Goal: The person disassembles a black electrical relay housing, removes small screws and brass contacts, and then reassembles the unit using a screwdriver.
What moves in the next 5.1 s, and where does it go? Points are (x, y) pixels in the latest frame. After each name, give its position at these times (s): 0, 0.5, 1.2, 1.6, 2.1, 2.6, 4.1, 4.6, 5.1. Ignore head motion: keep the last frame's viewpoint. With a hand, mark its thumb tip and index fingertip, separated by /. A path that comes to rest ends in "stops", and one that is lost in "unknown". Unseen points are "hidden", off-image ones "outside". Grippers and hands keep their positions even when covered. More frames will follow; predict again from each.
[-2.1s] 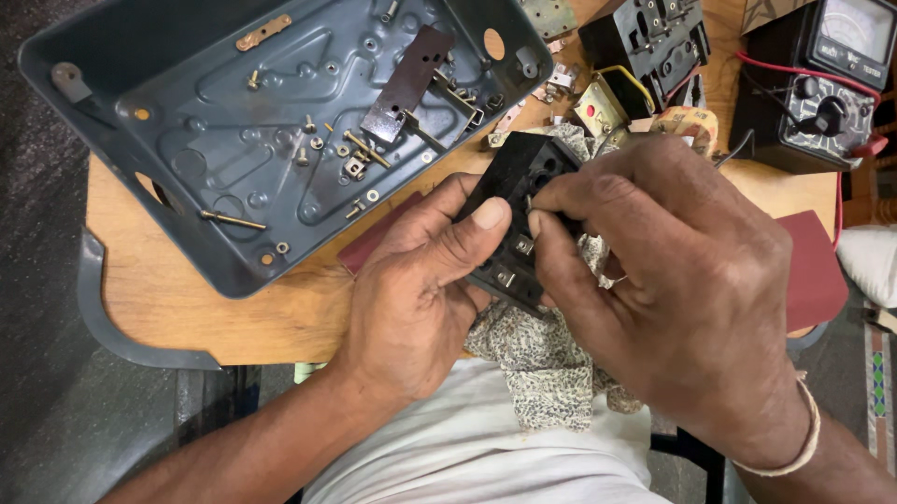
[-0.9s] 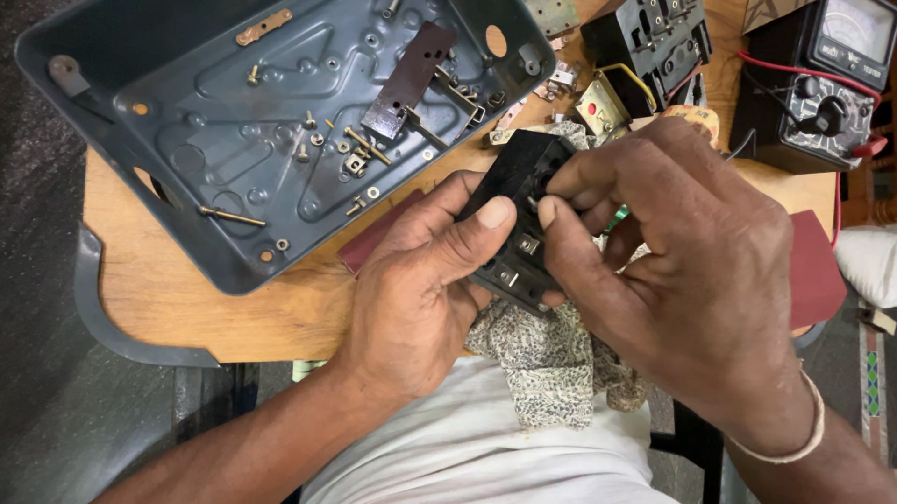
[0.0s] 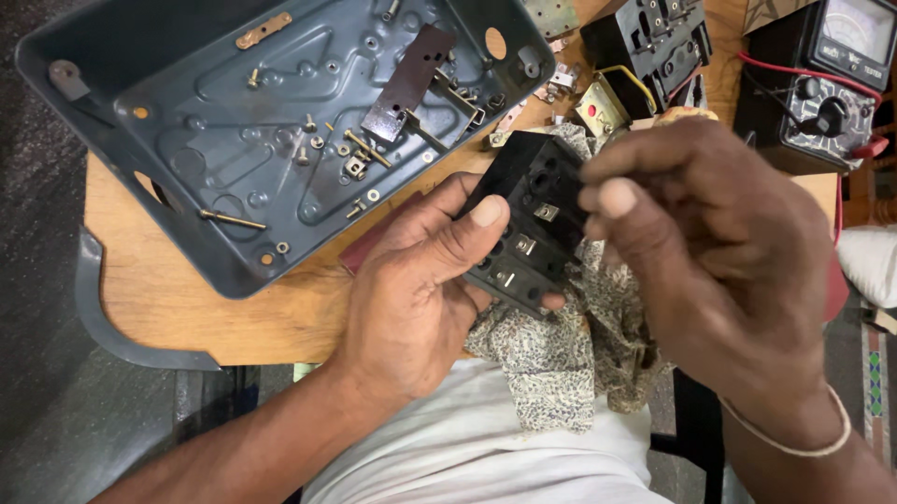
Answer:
black relay housing: (524, 224) (543, 220) (577, 199) (611, 173) (593, 214) (561, 219) (563, 214) (555, 218) (547, 216)
green-handled screwdriver with yellow shaft: (653, 232) (669, 237) (680, 242) (766, 284) outside outside outside outside outside
left hand: (486, 203)/(533, 187) (489, 197)/(539, 181) (513, 169)/(563, 145) (525, 130)/(604, 128) (530, 181)/(579, 176) (498, 175)/(552, 183) (501, 171)/(557, 168) (500, 178)/(553, 178) (494, 178)/(538, 177)
right hand: (609, 189)/(606, 183) (651, 238)/(704, 220) (653, 256)/(666, 213) (759, 308)/(735, 264) outside outside (860, 143)/(839, 127) (774, 184)/(841, 92) (735, 172)/(800, 78)

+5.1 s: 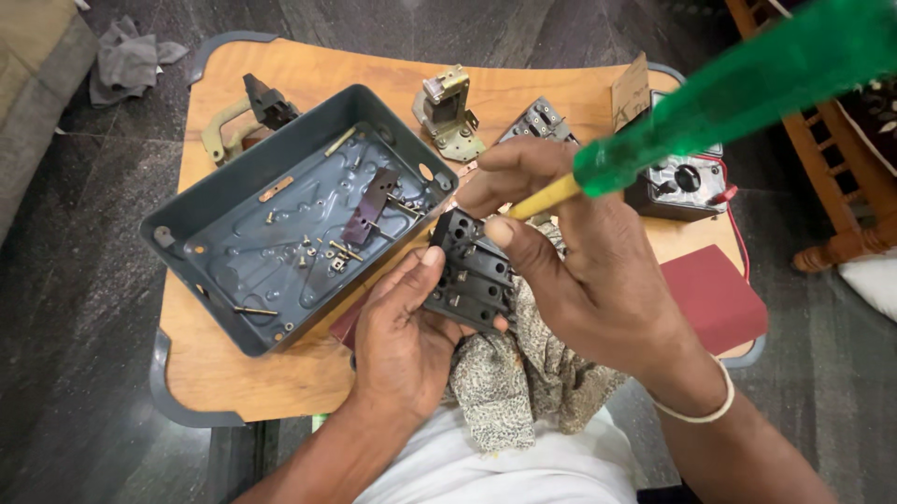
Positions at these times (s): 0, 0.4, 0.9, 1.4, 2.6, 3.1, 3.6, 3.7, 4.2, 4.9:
green-handled screwdriver with yellow shaft: (579, 181) (560, 164) (568, 142) (573, 168) (595, 189) (622, 172) (614, 196) (633, 175) (663, 174) (647, 192)
left hand: (427, 254)/(460, 249) (423, 252)/(460, 245) (421, 250)/(460, 241) (421, 251)/(457, 241) (425, 253)/(466, 233) (425, 252)/(465, 234) (424, 252)/(467, 239) (427, 255)/(470, 245) (432, 249)/(475, 231) (434, 252)/(478, 233)
right hand: (487, 223)/(500, 180) (474, 207)/(487, 165) (485, 195)/(502, 165) (495, 212)/(494, 174) (497, 231)/(494, 219) (508, 224)/(500, 211) (517, 229)/(493, 215) (520, 228)/(501, 219) (529, 217)/(505, 210) (521, 235)/(501, 225)

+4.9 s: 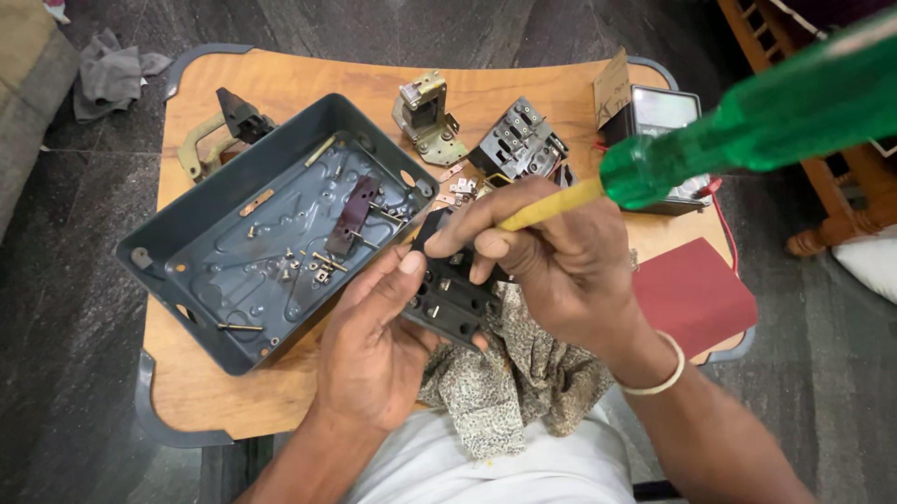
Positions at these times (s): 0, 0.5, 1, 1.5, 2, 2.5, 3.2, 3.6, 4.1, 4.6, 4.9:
black relay housing: (448, 283) (444, 273) (453, 282) (475, 259) (499, 289) (467, 280) (445, 295) (461, 299) stops
green-handled screwdriver with yellow shaft: (604, 186) (684, 157) (572, 201) (582, 271) (563, 337) (531, 307) (522, 315) stops
left hand: (403, 257)/(450, 235) (409, 261)/(439, 243) (474, 326)/(451, 268) (483, 324)/(468, 274) (467, 294)/(487, 275) (456, 334)/(459, 276) (456, 360)/(454, 286) (445, 354)/(463, 282) stops
right hand: (482, 236)/(464, 227) (533, 212)/(502, 205) (614, 272)/(586, 233) (634, 321)/(624, 293) (626, 360)/(595, 321) (562, 330)/(554, 294) (414, 192)/(406, 175) (478, 181)/(470, 169) (471, 189)/(463, 184) (459, 203)/(461, 181) (465, 195)/(466, 183)

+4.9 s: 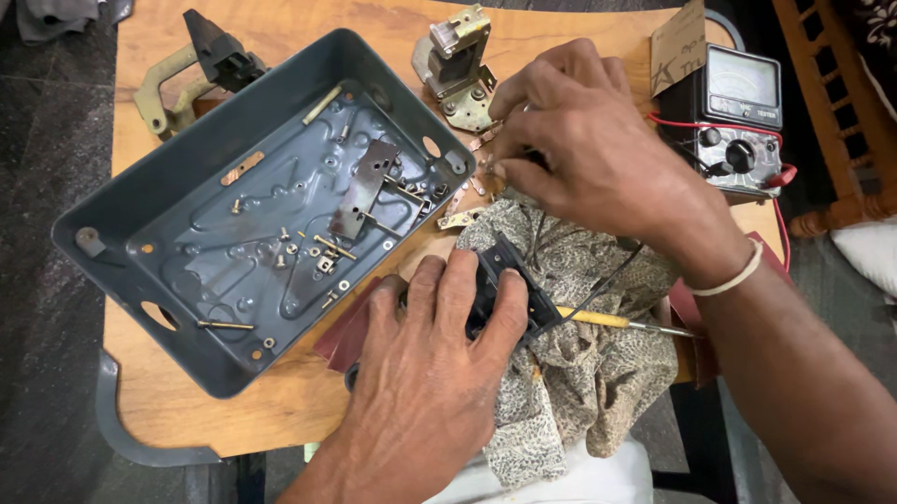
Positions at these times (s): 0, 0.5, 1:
small metal contact strip: (492, 168) (522, 132) (514, 137)
right hand: (502, 169)/(503, 155) (539, 133)/(535, 142) (544, 126)/(527, 114)

